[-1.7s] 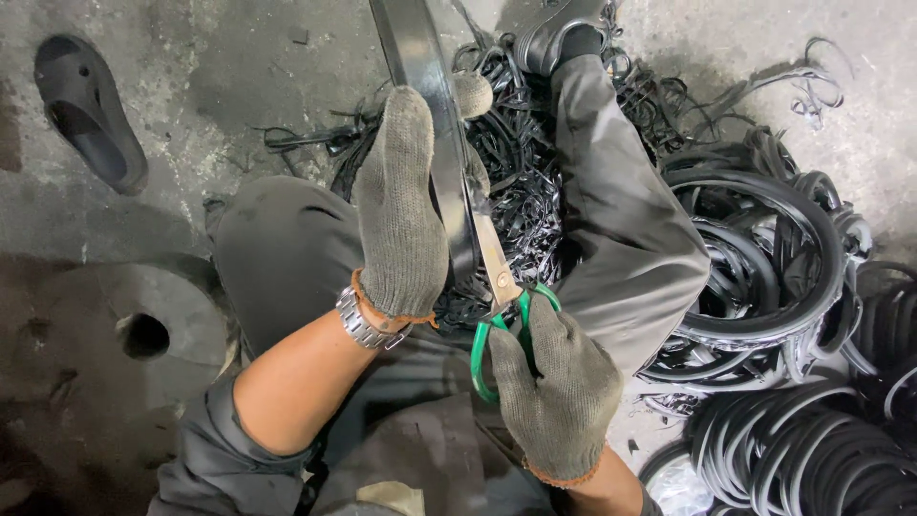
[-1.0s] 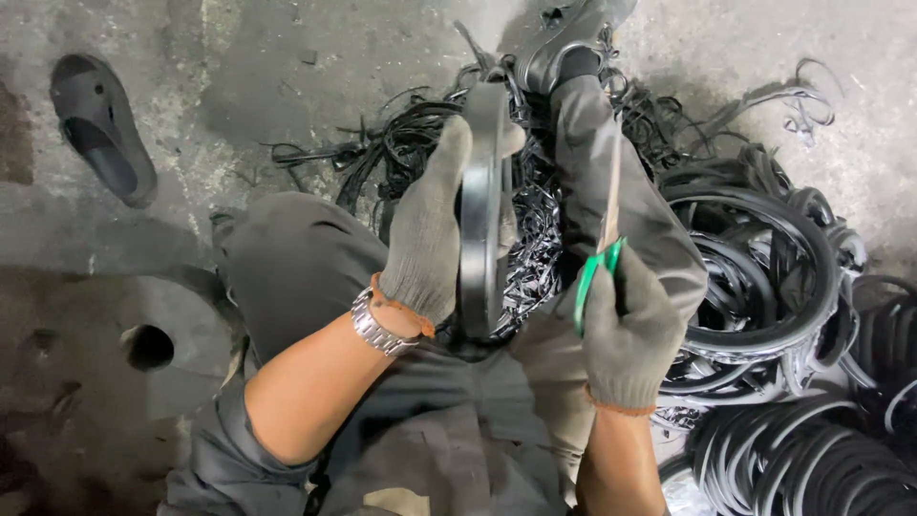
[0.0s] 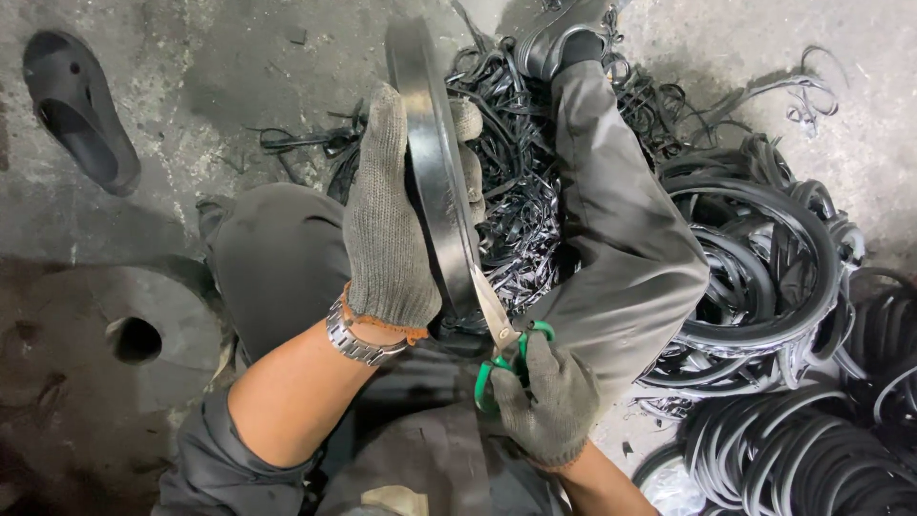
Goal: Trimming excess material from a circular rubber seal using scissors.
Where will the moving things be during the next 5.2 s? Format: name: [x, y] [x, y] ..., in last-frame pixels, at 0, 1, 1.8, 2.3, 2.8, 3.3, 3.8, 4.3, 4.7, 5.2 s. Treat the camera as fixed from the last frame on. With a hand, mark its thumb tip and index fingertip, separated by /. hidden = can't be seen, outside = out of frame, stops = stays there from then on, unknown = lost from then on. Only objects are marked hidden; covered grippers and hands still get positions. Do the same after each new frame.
black rubber seal ring: [436, 169] [431, 146] [479, 157] [473, 192] [428, 148] [430, 154] [432, 146] [436, 153] [442, 142] [475, 165]
green-handled scissors: [504, 334] [504, 323] [558, 246] [595, 240] [512, 313] [507, 312] [504, 309] [507, 306] [509, 301] [562, 242]
left hand: [380, 96]/[459, 118] [367, 96]/[455, 110] [486, 166]/[503, 183] [414, 102]/[508, 144] [372, 85]/[462, 124] [377, 89]/[464, 129] [389, 106]/[453, 122] [391, 111]/[454, 113] [408, 108]/[473, 119] [434, 121]/[510, 131]
right hand: [498, 370]/[531, 327] [497, 369]/[534, 326] [534, 298]/[570, 260] [587, 271]/[609, 252] [510, 351]/[534, 313] [508, 352]/[524, 338] [501, 355]/[526, 333] [501, 351]/[523, 333] [501, 346]/[528, 322] [555, 290]/[579, 256]

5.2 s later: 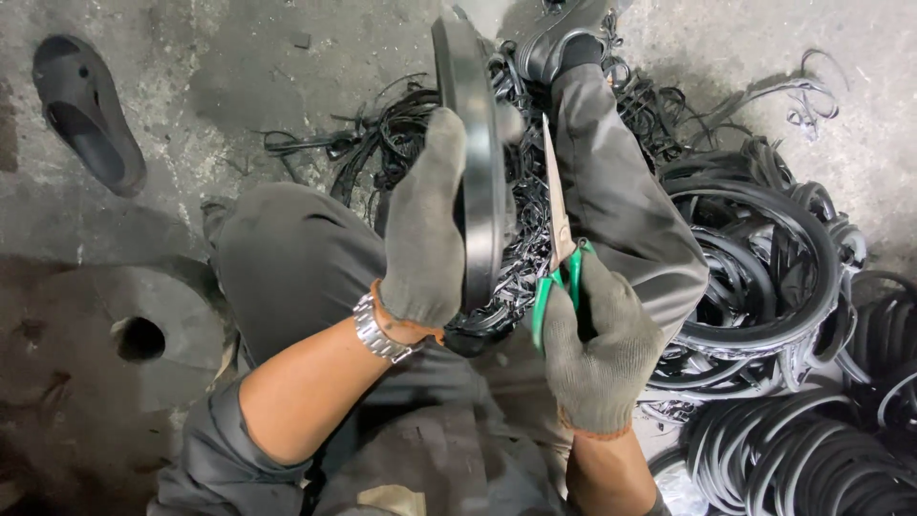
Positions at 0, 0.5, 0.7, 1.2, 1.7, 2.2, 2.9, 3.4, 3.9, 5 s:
black rubber seal ring: [476, 163] [454, 160] [445, 156] [443, 157] [440, 160] [468, 166] [431, 162] [431, 151] [426, 144] [437, 147]
green-handled scissors: [562, 241] [514, 315] [510, 319] [519, 321] [511, 314] [552, 268] [503, 307] [510, 306] [504, 297] [514, 319]
left hand: [436, 119]/[511, 130] [409, 99]/[487, 126] [395, 94]/[478, 113] [393, 107]/[474, 112] [386, 95]/[474, 111] [423, 120]/[502, 141] [381, 107]/[460, 133] [371, 94]/[463, 134] [370, 108]/[458, 134] [382, 90]/[465, 106]
right hand: [555, 289]/[578, 255] [516, 353]/[541, 311] [505, 360]/[535, 318] [508, 358]/[531, 330] [508, 350]/[534, 327] [537, 314]/[569, 280] [492, 346]/[537, 300] [501, 350]/[538, 315] [497, 343]/[545, 299] [515, 360]/[538, 316]

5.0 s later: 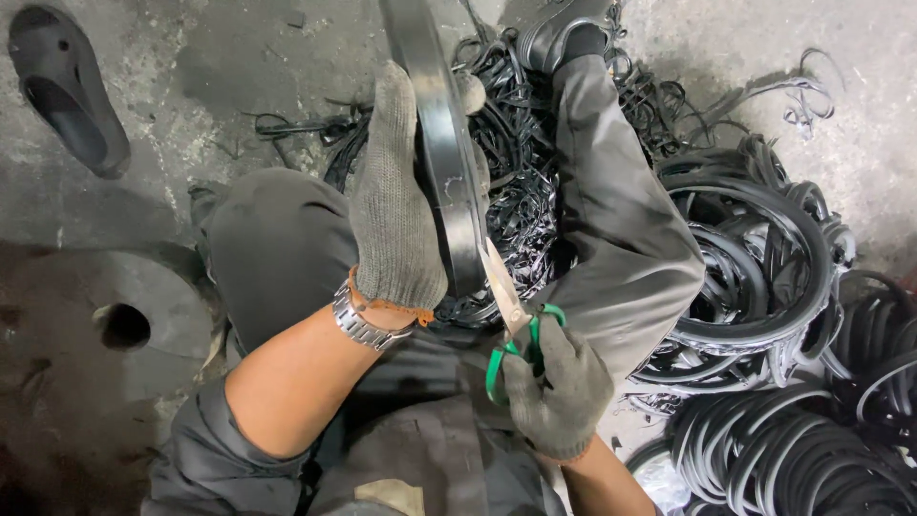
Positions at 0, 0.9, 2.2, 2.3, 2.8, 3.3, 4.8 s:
green-handled scissors: [514, 315] [510, 306] [504, 296] [504, 296] [509, 291] [522, 317] [558, 243]
left hand: [388, 79]/[471, 97] [387, 85]/[457, 90] [390, 103]/[455, 103] [387, 98]/[458, 105] [380, 95]/[447, 95] [372, 68]/[456, 82] [396, 102]/[475, 126]
right hand: [514, 356]/[539, 312] [504, 350]/[519, 334] [489, 343]/[536, 295] [488, 339]/[533, 295] [508, 334]/[532, 294] [527, 352]/[548, 311] [547, 289]/[574, 252]

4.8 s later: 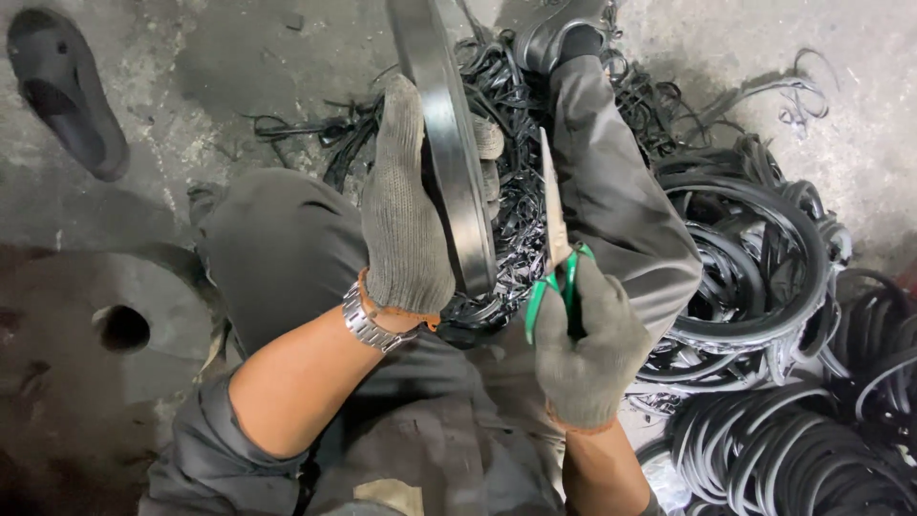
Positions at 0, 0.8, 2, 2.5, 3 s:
black rubber seal ring: [450, 143] [431, 139] [431, 138] [419, 140] [425, 133]
green-handled scissors: [557, 244] [501, 300] [505, 296] [505, 291] [521, 297]
left hand: [396, 101]/[474, 126] [375, 76]/[466, 97] [379, 80]/[462, 87] [366, 84]/[454, 83] [373, 88]/[457, 118]
right hand: [546, 290]/[573, 252] [488, 342]/[537, 294] [493, 339]/[540, 288] [494, 334]/[538, 288] [517, 332]/[551, 284]

